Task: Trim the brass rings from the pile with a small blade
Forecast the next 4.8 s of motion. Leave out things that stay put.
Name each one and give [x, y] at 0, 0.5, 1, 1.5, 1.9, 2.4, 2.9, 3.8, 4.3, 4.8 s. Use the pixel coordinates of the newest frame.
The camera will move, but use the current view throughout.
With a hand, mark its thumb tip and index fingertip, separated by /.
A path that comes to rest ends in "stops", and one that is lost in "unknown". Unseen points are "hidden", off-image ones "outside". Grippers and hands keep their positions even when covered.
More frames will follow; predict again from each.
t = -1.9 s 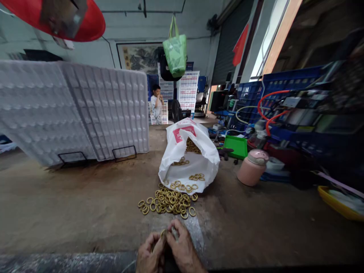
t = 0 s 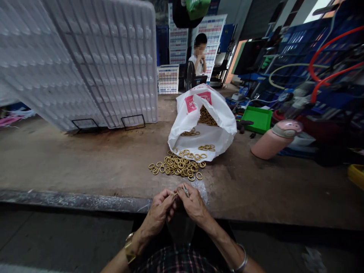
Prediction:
small blade with white wrapped handle: [185, 191] [178, 198] [191, 183] [200, 174] [189, 184] [182, 188] [182, 189] [174, 188] [159, 162] [156, 162]
bunch of brass rings: hidden hidden hidden [169, 210] [167, 206] [162, 199] hidden hidden [143, 209] [139, 206]
brass ring: [175, 194] [174, 192] [183, 206] hidden hidden hidden hidden hidden hidden hidden
brass ring: [200, 176] [200, 176] [200, 176] [190, 181] [181, 185] [173, 191] [172, 193] [167, 199] hidden hidden
left hand: [175, 194]/[174, 201] [173, 193]/[173, 199] [180, 203]/[179, 213] [174, 195]/[176, 194] [172, 189]/[172, 191] [172, 193]/[173, 196] [171, 192]/[172, 201] [166, 199]/[166, 208] [146, 193]/[150, 193] [140, 189]/[144, 194]
right hand: [178, 187]/[177, 195] [183, 202]/[175, 200] [197, 189]/[191, 182] [200, 176]/[201, 173] [183, 182]/[184, 184] [174, 185]/[175, 190] [174, 186]/[175, 194] [181, 195]/[175, 190] [160, 164]/[162, 162] [160, 163]/[160, 163]

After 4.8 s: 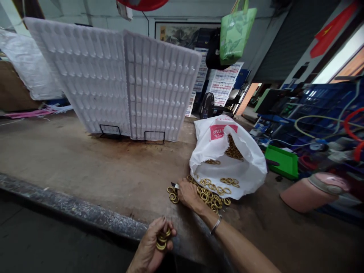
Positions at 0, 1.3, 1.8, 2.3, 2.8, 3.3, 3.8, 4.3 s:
small blade with white wrapped handle: [176, 185] [200, 220] [201, 223] [202, 219] [192, 229] [190, 216] [170, 185] [167, 186]
bunch of brass rings: [163, 240] hidden hidden hidden hidden hidden [165, 247] [162, 234]
brass ring: hidden [190, 227] [191, 224] [191, 225] [189, 224] [192, 234] hidden hidden
left hand: [165, 217]/[167, 225] [192, 229]/[190, 239] [195, 226]/[191, 236] [192, 227]/[190, 236] [192, 224]/[188, 236] [192, 235]/[188, 246] [171, 222]/[171, 224] [168, 213]/[165, 218]
right hand: [180, 188]/[179, 187] [192, 218]/[193, 228] [193, 220]/[192, 228] [194, 216]/[192, 225] [198, 238]/[187, 231] [198, 226]/[190, 221] [171, 188]/[171, 187] [172, 192]/[169, 187]

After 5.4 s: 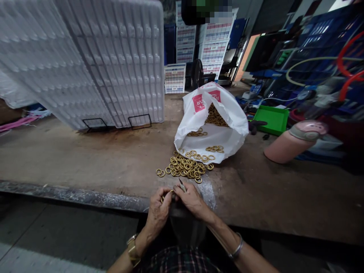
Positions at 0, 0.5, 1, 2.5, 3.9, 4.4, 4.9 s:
small blade with white wrapped handle: [183, 186] [183, 187] [181, 191] [169, 175] [175, 186] stops
bunch of brass rings: hidden hidden hidden [157, 213] [159, 197] [157, 198] [156, 198]
brass ring: [168, 170] [168, 170] [168, 170] hidden [166, 188] stops
left hand: [172, 192]/[174, 195] [174, 191]/[174, 198] [170, 191]/[171, 199] [161, 192]/[165, 201] [165, 191]/[168, 191] [166, 190]/[167, 196] [162, 189]/[163, 196]
right hand: [175, 186]/[176, 195] [175, 187]/[176, 193] [177, 191]/[173, 194] [175, 178]/[170, 173] [167, 185]/[169, 190] [168, 185]/[168, 191] [171, 188]/[168, 190]

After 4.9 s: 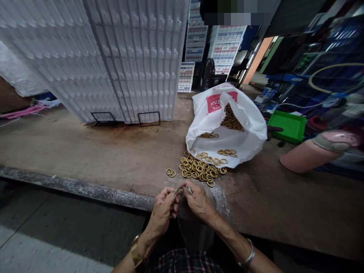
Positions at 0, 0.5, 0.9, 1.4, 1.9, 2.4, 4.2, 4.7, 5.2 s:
small blade with white wrapped handle: [189, 190] [181, 195] [187, 186] [193, 200] [200, 199] [197, 202] [172, 185] [167, 172] [170, 184]
bunch of brass rings: [168, 199] [167, 200] [167, 213] [171, 210] [172, 210] [173, 209] hidden hidden hidden
brass ring: [179, 190] [177, 191] [182, 205] hidden hidden hidden hidden hidden hidden
brass ring: [172, 174] [172, 174] [172, 174] [172, 174] [172, 174] [172, 174] [173, 174] [177, 178] [181, 183]
left hand: [176, 191]/[176, 198] [177, 191]/[176, 200] [180, 208]/[180, 216] [184, 203]/[182, 213] [186, 205]/[185, 213] [185, 205]/[186, 212] unknown
right hand: [184, 190]/[180, 191] [186, 200]/[179, 195] [190, 190]/[186, 188] [183, 197]/[181, 204] [189, 194]/[190, 207] [185, 200]/[182, 199] [179, 188]/[171, 176] [169, 174]/[170, 171] [175, 186]/[170, 183]

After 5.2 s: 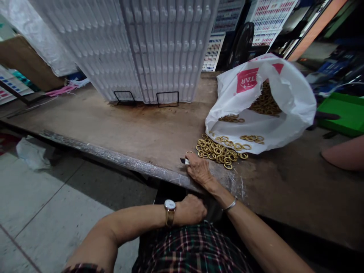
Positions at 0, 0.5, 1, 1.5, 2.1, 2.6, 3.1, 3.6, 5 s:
small blade with white wrapped handle: [185, 162] [203, 171] [202, 172] [203, 172] [203, 172] [203, 172] [203, 172] [203, 172] [218, 166]
brass ring: [197, 162] [201, 167] [202, 167] [202, 167] [202, 167] [202, 167] [202, 167] [202, 167] [206, 169]
left hand: [202, 211]/[200, 213] [214, 220]/[211, 218] [221, 223]/[215, 218] [221, 223]/[217, 216] [221, 224]/[217, 217] [222, 225]/[218, 216] [221, 223]/[218, 216] [220, 222]/[217, 216] [207, 171]/[206, 172]
right hand: [191, 163]/[186, 161] [207, 175]/[202, 169] [208, 176]/[203, 169] [208, 176]/[203, 169] [209, 177]/[203, 170] [209, 176]/[203, 169] [209, 176]/[203, 170] [209, 177]/[203, 170] [208, 165]/[208, 173]

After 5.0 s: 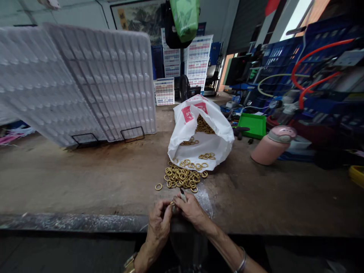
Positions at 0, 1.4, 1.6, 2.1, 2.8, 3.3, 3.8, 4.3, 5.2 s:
small blade with white wrapped handle: [183, 196] [177, 211] [177, 212] [174, 212] [157, 190] [177, 197] [181, 198] [184, 198] [180, 210]
brass ring: [173, 203] [172, 205] [172, 205] [169, 208] [150, 219] hidden hidden hidden hidden
brass ring: [159, 187] [159, 187] [159, 187] [159, 187] [163, 197] [167, 206] [174, 212] [171, 209] [170, 207]
left hand: [172, 206]/[174, 207] [171, 208]/[172, 216] [171, 208]/[171, 216] [168, 211]/[169, 220] [149, 212]/[151, 212] [162, 209]/[162, 203] [171, 215]/[176, 209] [170, 212]/[173, 213] [169, 209]/[170, 217]
right hand: [174, 198]/[177, 206] [181, 215]/[172, 212] [181, 215]/[172, 212] [180, 215]/[174, 211] [162, 194]/[160, 188] [169, 203]/[172, 205] [173, 212]/[176, 209] [173, 202]/[174, 207] [175, 210]/[172, 212]

